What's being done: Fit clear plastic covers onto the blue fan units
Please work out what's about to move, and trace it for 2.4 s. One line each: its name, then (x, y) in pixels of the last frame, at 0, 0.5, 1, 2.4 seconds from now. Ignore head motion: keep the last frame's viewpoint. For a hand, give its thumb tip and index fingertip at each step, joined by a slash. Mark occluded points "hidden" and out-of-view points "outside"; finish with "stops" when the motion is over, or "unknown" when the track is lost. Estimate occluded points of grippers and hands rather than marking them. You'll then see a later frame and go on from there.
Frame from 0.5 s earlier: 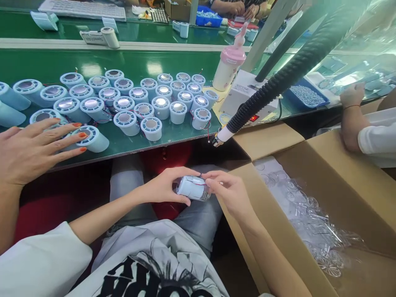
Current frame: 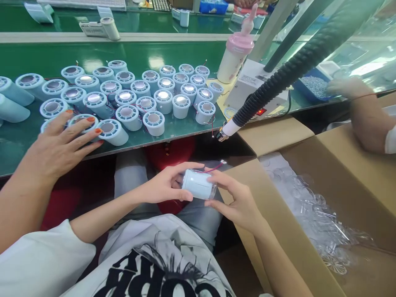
light blue fan unit: (197, 184) (198, 190) (199, 192) (201, 193)
clear plastic cover: (204, 186) (205, 192) stops
left hand: (195, 201)/(203, 167) (191, 211)/(207, 173) (188, 213)/(207, 175) (190, 216)/(205, 172)
right hand: (206, 203)/(206, 180) (208, 209)/(209, 181) (213, 197)/(209, 181) (207, 212)/(208, 178)

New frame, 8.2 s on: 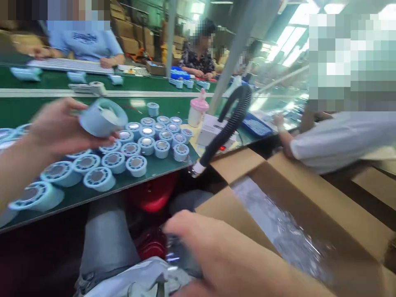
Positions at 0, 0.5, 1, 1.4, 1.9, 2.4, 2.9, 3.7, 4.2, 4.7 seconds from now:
light blue fan unit: (103, 118) (143, 222) (148, 218) (156, 212) (162, 213) (164, 219) (164, 222) (165, 222) (177, 204) (194, 183)
clear plastic cover: (181, 252) (170, 211) (171, 209) (165, 214) (167, 214) (169, 219) (168, 222) (169, 223) (180, 206) (196, 185)
left hand: (93, 112)/(120, 125) (158, 191)/(164, 213) (163, 213)/(166, 212) (165, 233)/(172, 203) (169, 229)/(177, 200) (166, 243)/(177, 200) (163, 249)/(177, 204) (162, 249)/(176, 207) (172, 218)/(180, 183) (187, 188)/(191, 168)
right hand: (151, 294)/(157, 237) (172, 222)/(165, 202) (174, 224)/(170, 217) (176, 210)/(179, 223) (179, 228)/(177, 212) (182, 234)/(181, 212) (182, 227)/(180, 211) (183, 205)/(179, 221) (190, 195)/(176, 207) (198, 180)/(186, 185)

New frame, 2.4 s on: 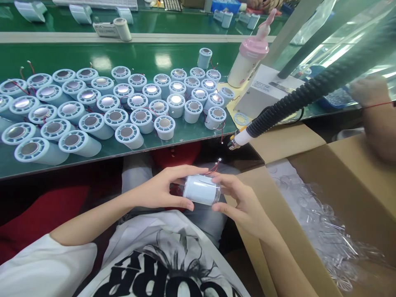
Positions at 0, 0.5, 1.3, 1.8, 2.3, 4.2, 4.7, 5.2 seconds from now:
light blue fan unit: (200, 190) (201, 194) (202, 194) (211, 175) (231, 154) (153, 32) (159, 46) (159, 46)
clear plastic cover: (206, 191) (205, 195) (206, 195) (215, 177) (232, 157) (155, 38) (160, 50) (160, 50)
light blue fan unit: (162, 83) (162, 83) (162, 83) (162, 83) (162, 83) (162, 83) (157, 79) (168, 138)
left hand: (194, 210)/(210, 170) (190, 213)/(209, 173) (189, 213)/(208, 177) (200, 186)/(211, 152) (218, 158)/(223, 137) (165, 35)/(159, 40) (158, 89)/(155, 78) (169, 118)/(174, 131)
right hand: (212, 205)/(211, 182) (215, 200)/(211, 182) (217, 176)/(207, 191) (218, 166)/(203, 176) (228, 152)/(213, 155) (286, 181)/(280, 176) unknown

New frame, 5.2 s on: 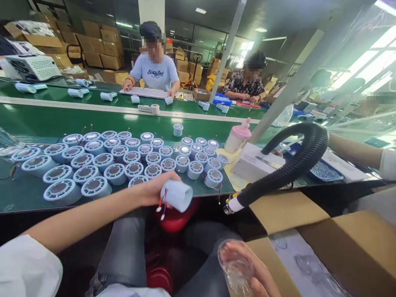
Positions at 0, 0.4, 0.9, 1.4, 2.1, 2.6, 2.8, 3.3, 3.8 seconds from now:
light blue fan unit: (176, 196) (180, 240) (181, 260) (188, 245) (200, 248) (199, 255) (201, 259) (202, 263) (203, 266)
clear plastic cover: (236, 266) (221, 256) (206, 245) (206, 244) (206, 250) (206, 258) (207, 262) (208, 266) (208, 268)
left hand: (180, 179)/(182, 190) (188, 216)/(189, 234) (199, 237)/(194, 252) (199, 241)/(197, 244) (195, 267)/(208, 233) (195, 279)/(211, 234) (193, 284)/(212, 240) (191, 289)/(213, 242) (189, 291)/(212, 244)
right hand: (254, 279)/(232, 249) (226, 266)/(218, 238) (210, 259)/(191, 238) (203, 257)/(198, 252) (214, 244)/(213, 256) (209, 281)/(211, 250) (211, 285)/(213, 251) (217, 273)/(214, 251) (220, 251)/(209, 257)

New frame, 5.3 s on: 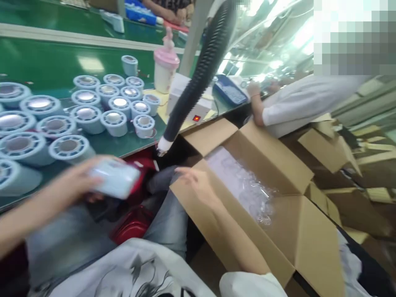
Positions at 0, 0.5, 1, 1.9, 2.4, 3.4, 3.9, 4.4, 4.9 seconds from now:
light blue fan unit: hidden (38, 51) (62, 67) stops
clear plastic cover: hidden (43, 55) (63, 70) stops
light blue fan unit: (72, 151) (72, 151) (67, 156) (114, 225) (123, 208) (130, 211) (154, 173) (147, 179) (137, 216)
clear plastic cover: hidden hidden hidden (138, 200) (132, 213) (134, 213) (159, 177) (151, 181) (143, 216)

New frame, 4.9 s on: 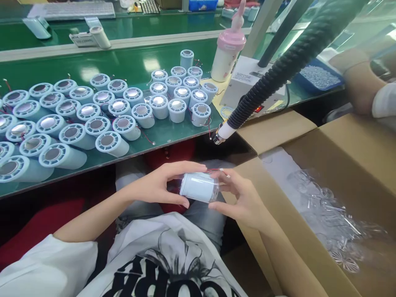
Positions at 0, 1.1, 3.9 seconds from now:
light blue fan unit: (198, 187) (196, 190) (136, 51)
clear plastic cover: (204, 188) (201, 192) (136, 54)
light blue fan unit: (112, 144) (112, 144) (124, 175)
left hand: (188, 207)/(206, 170) (185, 210)/(206, 174) (112, 163)/(125, 163)
right hand: (208, 203)/(210, 177) (212, 175)/(203, 194) (226, 191)/(214, 173)

